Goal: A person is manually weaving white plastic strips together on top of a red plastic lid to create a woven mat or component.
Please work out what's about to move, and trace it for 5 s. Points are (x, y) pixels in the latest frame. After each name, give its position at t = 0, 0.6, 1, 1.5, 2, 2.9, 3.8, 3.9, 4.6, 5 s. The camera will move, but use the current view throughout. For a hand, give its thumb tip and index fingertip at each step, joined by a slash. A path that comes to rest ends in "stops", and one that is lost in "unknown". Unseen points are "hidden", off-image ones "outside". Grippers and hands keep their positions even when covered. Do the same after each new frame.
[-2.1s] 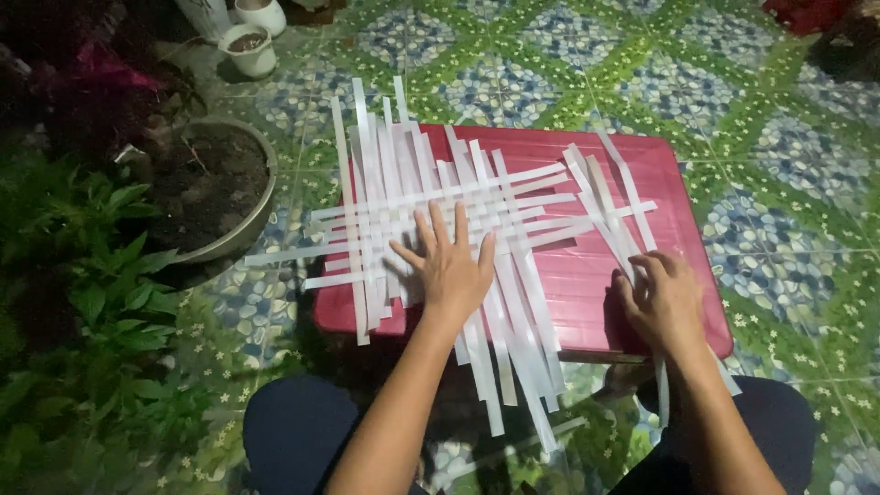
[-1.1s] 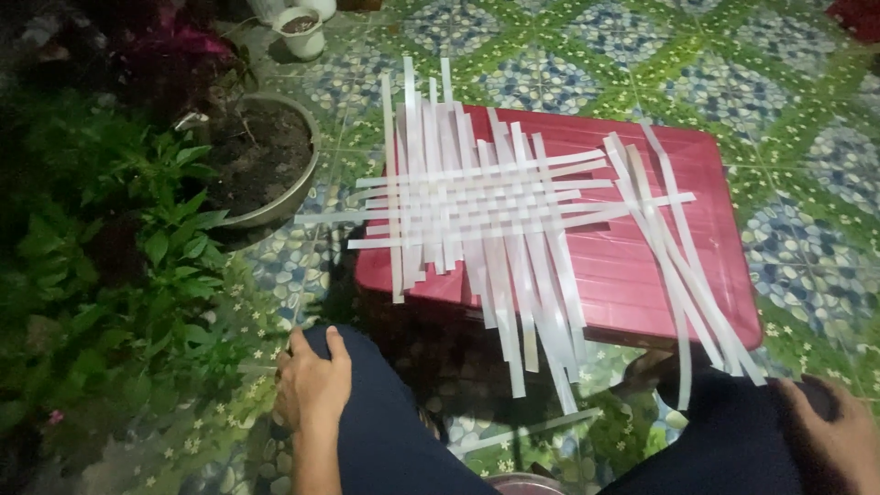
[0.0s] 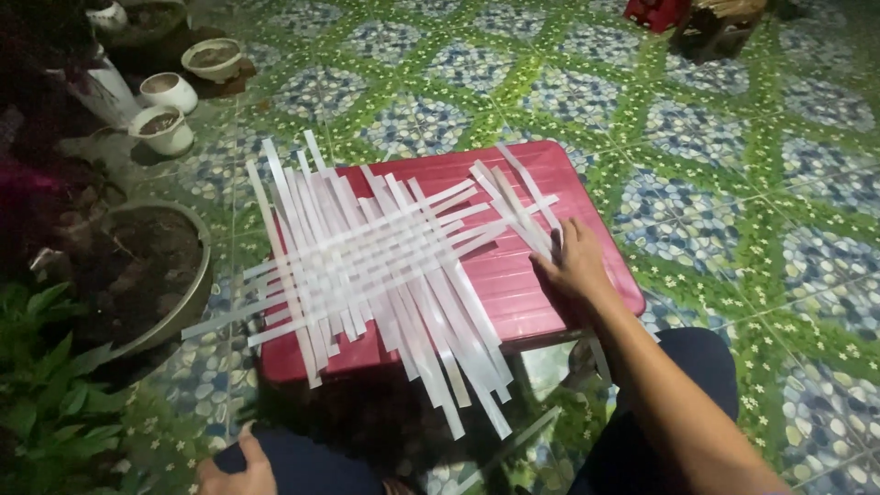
bunch of loose white strips: (547, 245) (550, 239) (552, 243) (546, 239) (553, 247) (528, 231) stops
left hand: (242, 432)/(216, 473) (243, 430)/(206, 469) (242, 434)/(206, 469) (241, 437)/(206, 463) (293, 371)/(242, 354) (423, 239)/(393, 219) (401, 247)/(398, 217) (407, 240)/(400, 220) (349, 264)/(347, 252) (347, 267)/(331, 253)
right hand: (532, 255)/(556, 221) (538, 224)/(536, 224) (531, 228)/(544, 225) (541, 225)/(548, 228) (544, 209)/(549, 209) (435, 227)/(437, 217) (436, 249)/(428, 232) (440, 270)/(430, 244) (401, 255)/(395, 232) (378, 235)/(380, 216)

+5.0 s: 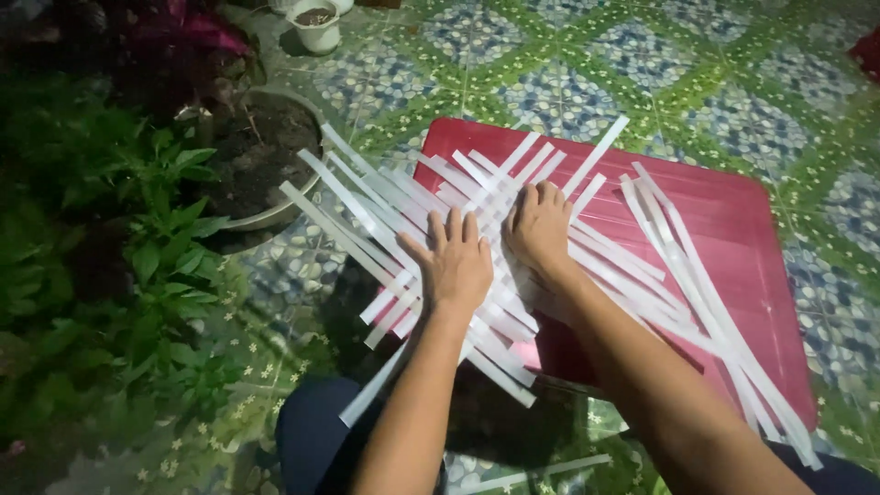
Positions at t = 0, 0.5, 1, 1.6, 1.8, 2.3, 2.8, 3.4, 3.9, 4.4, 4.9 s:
woven white strip mat: (484, 247) (496, 255) (490, 250) (507, 246) (518, 236) (524, 229) (527, 224) (520, 225) (526, 229) stops
bunch of loose white strips: (701, 292) (701, 292) (701, 292) (701, 292) (701, 292) (701, 292) (701, 292) (701, 292) (712, 295) (722, 299) (722, 299)
left hand: (484, 239)/(470, 216) (467, 241)/(463, 234) (461, 258)/(458, 249) (462, 247)/(443, 226) (469, 254)/(444, 228) (478, 233)/(443, 209) (474, 236)/(451, 219) (476, 241)/(452, 213) stops
right hand: (515, 213)/(525, 194) (492, 203)/(484, 176) (471, 219)/(464, 182) (438, 212)/(437, 199) (440, 211)/(433, 205) (448, 223)/(431, 201) (443, 214)/(439, 211) (498, 213)/(499, 182) (688, 259)/(704, 252) (711, 245)/(716, 241) (717, 237)/(725, 234)

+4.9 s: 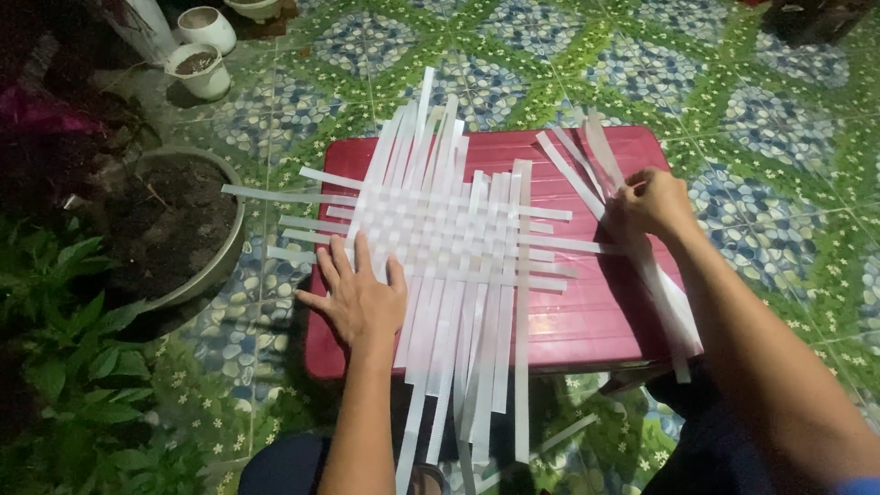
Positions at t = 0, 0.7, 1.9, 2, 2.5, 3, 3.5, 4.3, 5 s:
single white plastic strip: (643, 227) (638, 210) (688, 257) (711, 257) (720, 255) (685, 266) (680, 259) stops
left hand: (390, 264)/(360, 237) (390, 264)/(360, 239) (390, 265)/(360, 239) (390, 265)/(359, 237) (520, 200)/(531, 150) (522, 228)/(515, 202) stops
right hand: (621, 190)/(628, 184) (593, 167)/(593, 158) (598, 206)/(606, 200) (598, 209)/(605, 200) (591, 212)/(586, 204) (597, 225)/(577, 212) (589, 213)/(574, 208) (576, 209)/(560, 199) (565, 206)/(550, 196)

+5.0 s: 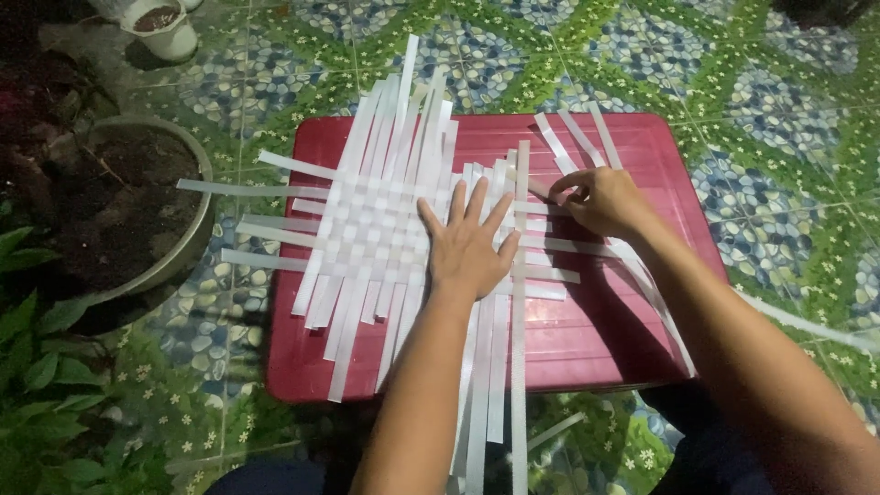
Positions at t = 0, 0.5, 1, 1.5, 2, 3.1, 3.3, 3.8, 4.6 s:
single white plastic strip: (690, 268) (687, 272) (684, 269) (687, 262) (688, 252) (683, 257) (666, 265) stops
left hand: (517, 231)/(511, 196) (517, 232)/(510, 196) (517, 233)/(511, 195) (517, 234)/(511, 194) (517, 231)/(509, 194) (518, 231)/(508, 193) (518, 231)/(508, 191) (501, 225)/(509, 192) (504, 224)/(508, 191)
right hand: (568, 203)/(551, 191) (573, 202)/(553, 192) (574, 198)/(553, 192) (571, 197)/(550, 191) (570, 195)/(551, 191) (583, 207)/(564, 199) (559, 207)/(552, 192) (525, 281)/(516, 249) (526, 238)/(517, 219)

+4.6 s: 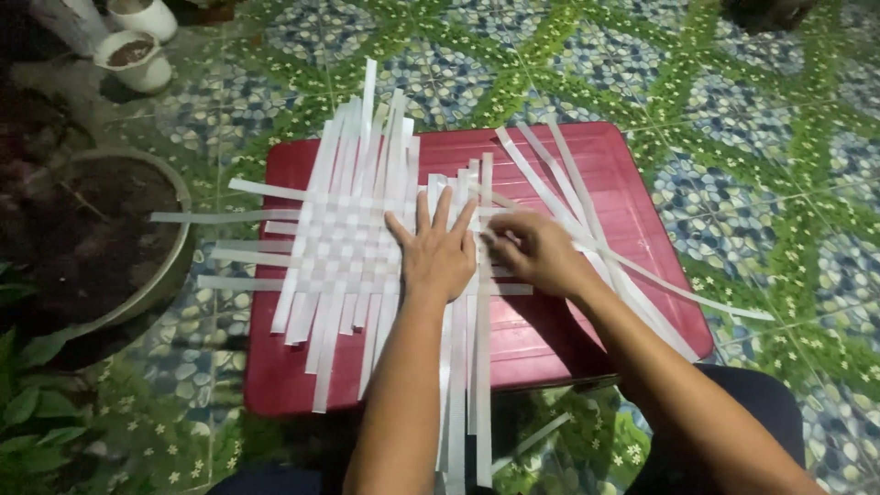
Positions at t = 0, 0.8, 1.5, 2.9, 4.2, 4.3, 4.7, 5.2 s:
single white plastic strip: (622, 261) (622, 261) (622, 261) (622, 261) (580, 211) (580, 209) (547, 203) (518, 218)
left hand: (469, 233)/(472, 202) (468, 233)/(473, 200) (467, 233)/(468, 212) (469, 233)/(474, 211) (467, 236)/(479, 203) (467, 236)/(478, 203) (467, 237)/(479, 205) (467, 248)/(469, 242)
right hand: (490, 245)/(481, 227) (481, 183)/(481, 175) (474, 181)/(482, 165) (472, 191)/(477, 168) (538, 200)/(529, 184) (537, 199)/(530, 179) (527, 201)/(519, 178) (466, 181)/(458, 160)

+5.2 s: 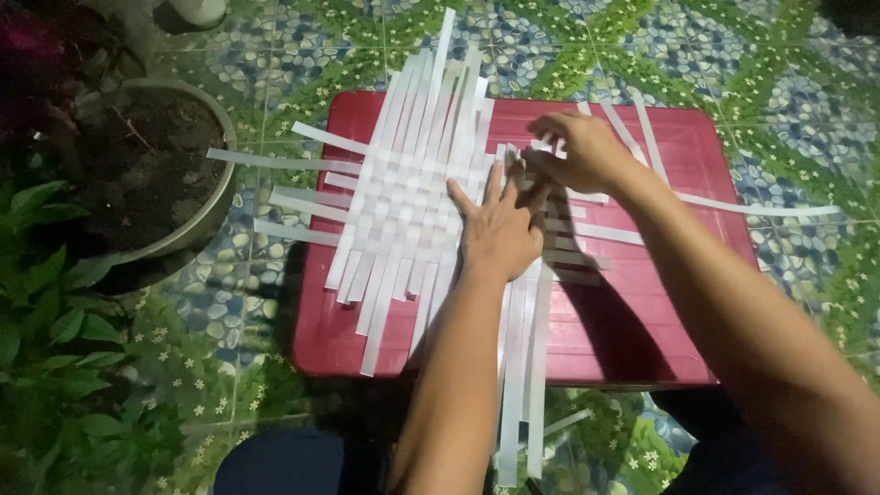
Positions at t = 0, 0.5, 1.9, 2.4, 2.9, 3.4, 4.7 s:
left hand: (530, 226)/(530, 221) (527, 232)/(524, 226) (534, 220)/(523, 231) (533, 214)/(532, 221) (537, 211)/(545, 189) stops
right hand: (538, 154)/(531, 130) (508, 158)/(502, 146) (530, 148)/(505, 138) (529, 151)/(511, 134) (522, 151)/(527, 135) stops

